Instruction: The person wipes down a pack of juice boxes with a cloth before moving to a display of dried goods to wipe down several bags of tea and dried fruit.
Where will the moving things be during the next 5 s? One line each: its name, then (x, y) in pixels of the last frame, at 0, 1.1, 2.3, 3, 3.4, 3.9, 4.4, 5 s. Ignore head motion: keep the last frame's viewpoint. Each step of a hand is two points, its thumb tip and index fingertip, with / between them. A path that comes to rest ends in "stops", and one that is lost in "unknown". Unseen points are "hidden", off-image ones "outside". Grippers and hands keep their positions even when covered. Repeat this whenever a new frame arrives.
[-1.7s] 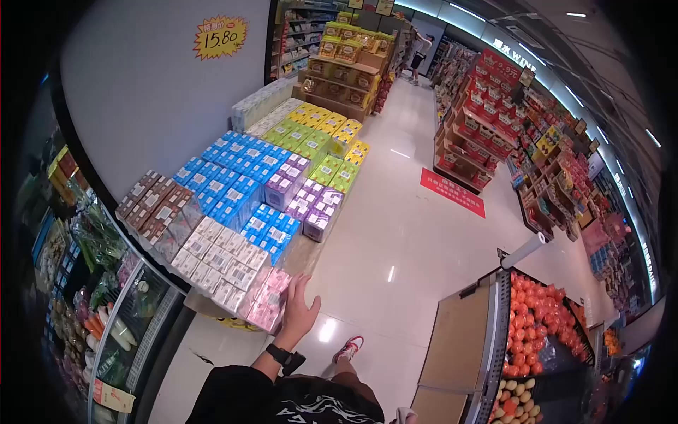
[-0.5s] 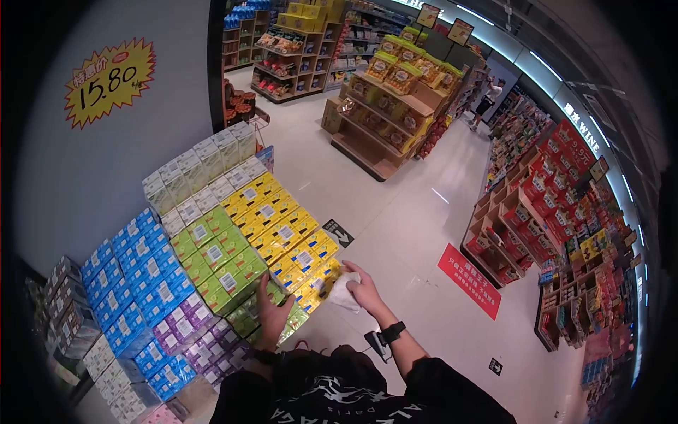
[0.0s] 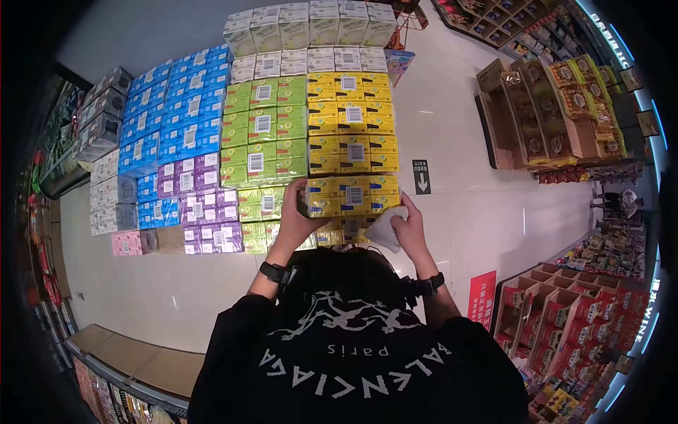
white cloth: (386, 229) (345, 214) (450, 244) (364, 290) (431, 311) (511, 231) (478, 183) (357, 227)
yellow juice box multipack: (353, 196) (366, 199) (409, 211) (402, 195) (397, 214) (398, 235) (394, 202) (372, 198)
left hand: (329, 218)/(308, 179) (350, 222)/(331, 193) (363, 237)/(361, 191) (329, 218)/(371, 198) (320, 222)/(360, 191) (341, 222)/(374, 191) (378, 234)/(342, 189) (364, 232)/(339, 204)
right hand: (393, 220)/(391, 191) (358, 233)/(347, 207) (432, 265)/(445, 241) (379, 294)/(367, 301) (438, 289)/(440, 296) (505, 247)/(524, 214) (478, 201)/(489, 170) (365, 251)/(348, 237)

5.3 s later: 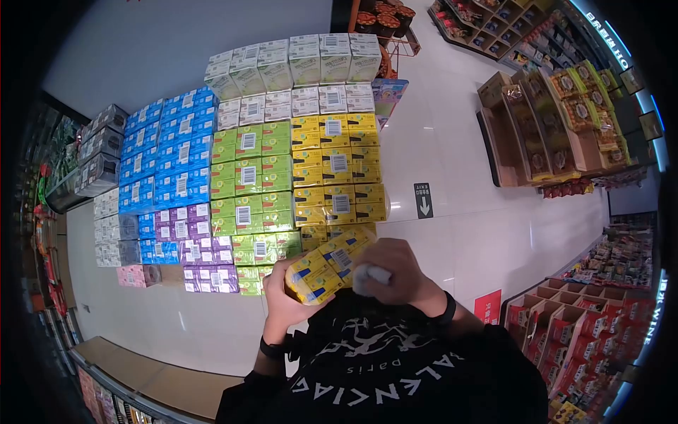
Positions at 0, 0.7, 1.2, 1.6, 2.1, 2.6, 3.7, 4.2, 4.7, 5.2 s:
white cloth: (371, 279) (412, 262) (469, 249) (489, 207) (506, 165) (514, 139) hidden hidden hidden outside
yellow juice box multipack: (331, 265) (349, 248) (357, 245) (357, 245) (357, 245) (357, 245) hidden hidden hidden hidden
left hand: (332, 295)/(303, 262) (332, 275)/(307, 240) (341, 262)/(317, 260) (368, 243)/(340, 261) (475, 141)/(466, 132) (462, 104)/(452, 103) unknown
right hand: (358, 282)/(357, 274) (409, 253)/(390, 245) (473, 230)/(465, 226) (492, 196)/(485, 195) (517, 198)/(517, 202) (509, 136)/(508, 137) unknown

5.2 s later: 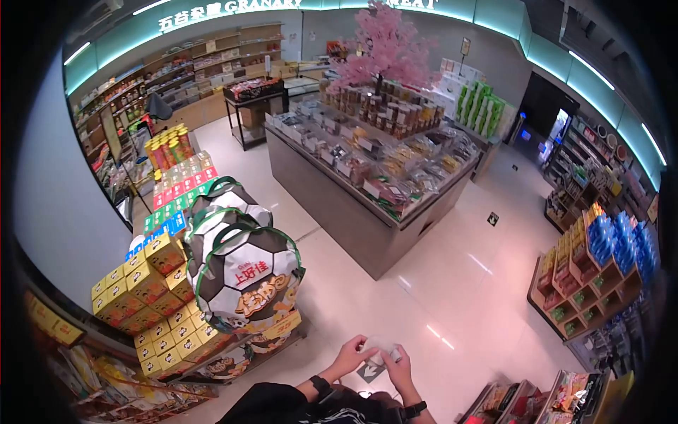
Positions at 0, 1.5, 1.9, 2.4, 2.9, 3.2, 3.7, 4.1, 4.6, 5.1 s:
white cloth: (379, 351) (451, 197) (436, 174) (419, 146) (424, 143) (432, 147) (438, 143) (438, 138) (449, 135) (445, 134)
clear bag of dark red dried fruit: (397, 198) (397, 198) (395, 188) (400, 168) (413, 172) (405, 159) (412, 155) (421, 150) (422, 142) (425, 145)
left hand: (376, 349)/(372, 346) (396, 190)/(386, 187) (398, 180)/(395, 181) (415, 164)/(409, 165) (422, 162)/(415, 163) (421, 153)/(412, 155) (425, 150)/(416, 150) (432, 143)/(423, 140) (433, 136)/(429, 131) (438, 135)/(430, 139)
right hand: (383, 352)/(385, 348) (452, 194)/(451, 197) (438, 172)/(437, 175) (424, 152)/(417, 143) (429, 148)/(422, 139) (437, 153)/(431, 145) (444, 149)/(437, 141) (440, 139)/(434, 136) (452, 140)/(447, 132) (449, 141)/(444, 129)

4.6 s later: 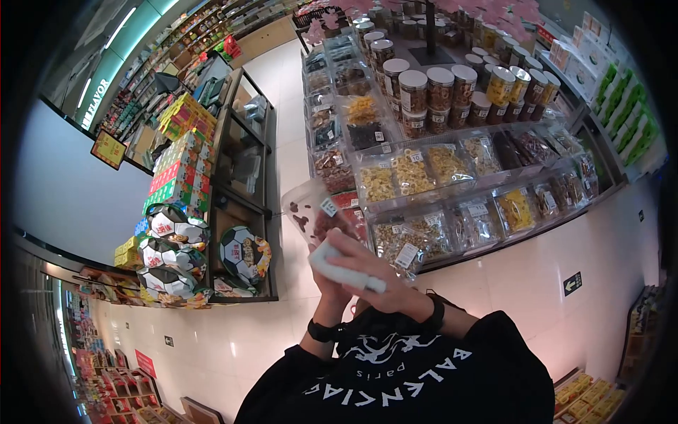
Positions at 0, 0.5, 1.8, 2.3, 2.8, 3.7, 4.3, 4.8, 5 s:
white cloth: (342, 267) (337, 253) (364, 249) (383, 223) (384, 224) (366, 243) (348, 273) (369, 268) (395, 270)
clear bag of dark red dried fruit: (321, 223) (337, 226) (327, 235) (366, 226) (359, 245) (335, 263) (318, 279) (323, 264) (326, 259)
left hand: (304, 244)/(323, 214) (305, 253)/(339, 225) (326, 278)/(327, 223) (368, 237)/(354, 211) (362, 257)/(356, 246) (321, 248)/(327, 246) (320, 269)/(326, 268) (330, 273)/(334, 263) (327, 262)/(329, 253)
right hand: (346, 284)/(331, 258) (342, 279)/(324, 246) (363, 274)/(350, 249) (372, 238)/(370, 215) (383, 221)/(378, 219) (362, 243)/(366, 239) (338, 276)/(346, 269) (370, 262)/(375, 260) (402, 264)/(406, 262)

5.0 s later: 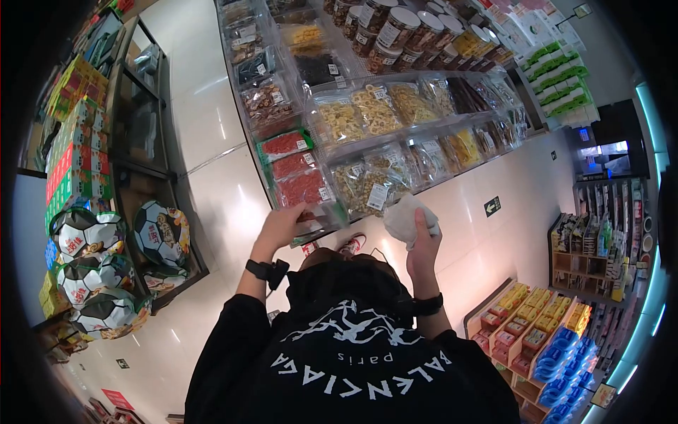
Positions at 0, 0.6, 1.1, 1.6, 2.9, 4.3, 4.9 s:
white cloth: (408, 219) (449, 217) (481, 211) (498, 226) (489, 192) (511, 213) (532, 201)
clear bag of dried flower tea: (368, 191) (368, 191) (368, 191) (376, 188) (462, 146) (479, 154) (491, 176)
left hand: (309, 223)/(307, 212) (311, 210)/(312, 191) (379, 202)/(373, 177) (395, 195)/(382, 180) (475, 148)/(474, 134) (493, 176)/(500, 173) (533, 211)/(505, 182)
right hand: (419, 212)/(414, 209) (460, 212)/(454, 207) (493, 207)/(485, 203) (507, 221)/(500, 218) (478, 218)/(487, 192) (496, 232)/(513, 205) (516, 211)/(539, 187)

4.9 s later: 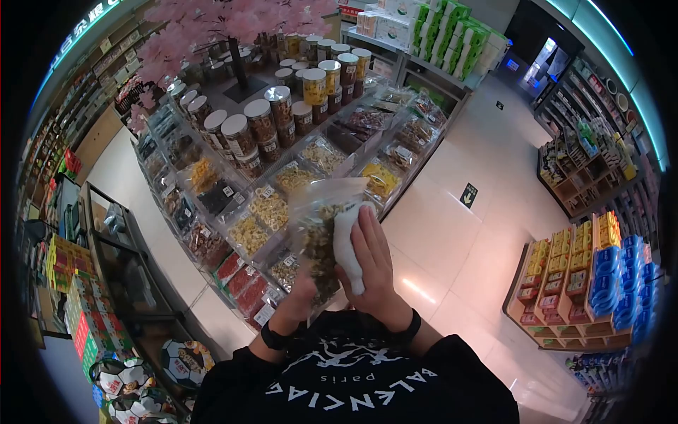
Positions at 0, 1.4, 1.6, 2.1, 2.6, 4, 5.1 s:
white cloth: (349, 244) (394, 245) (390, 257) (386, 275) (381, 284) (452, 207) (342, 180)
clear bag of dried flower tea: (323, 235) (358, 258) (350, 269) (294, 274) (292, 277) (295, 271) (295, 271)
clear bag of dried flower tea: (320, 246) (320, 246) (320, 246) (320, 246) (320, 246) (320, 246) (327, 174)
left hand: (308, 275)/(330, 236) (349, 277)/(328, 243) (347, 286)/(341, 271) (297, 280)/(287, 277) (292, 292)/(275, 281) (316, 267)/(308, 270) (316, 195)/(311, 185)
right hand: (337, 264)/(344, 227) (380, 246)/(383, 239) (377, 253)/(385, 249) (384, 266)/(390, 264) (379, 277)/(384, 275) (451, 200)/(450, 201) (355, 197)/(338, 179)

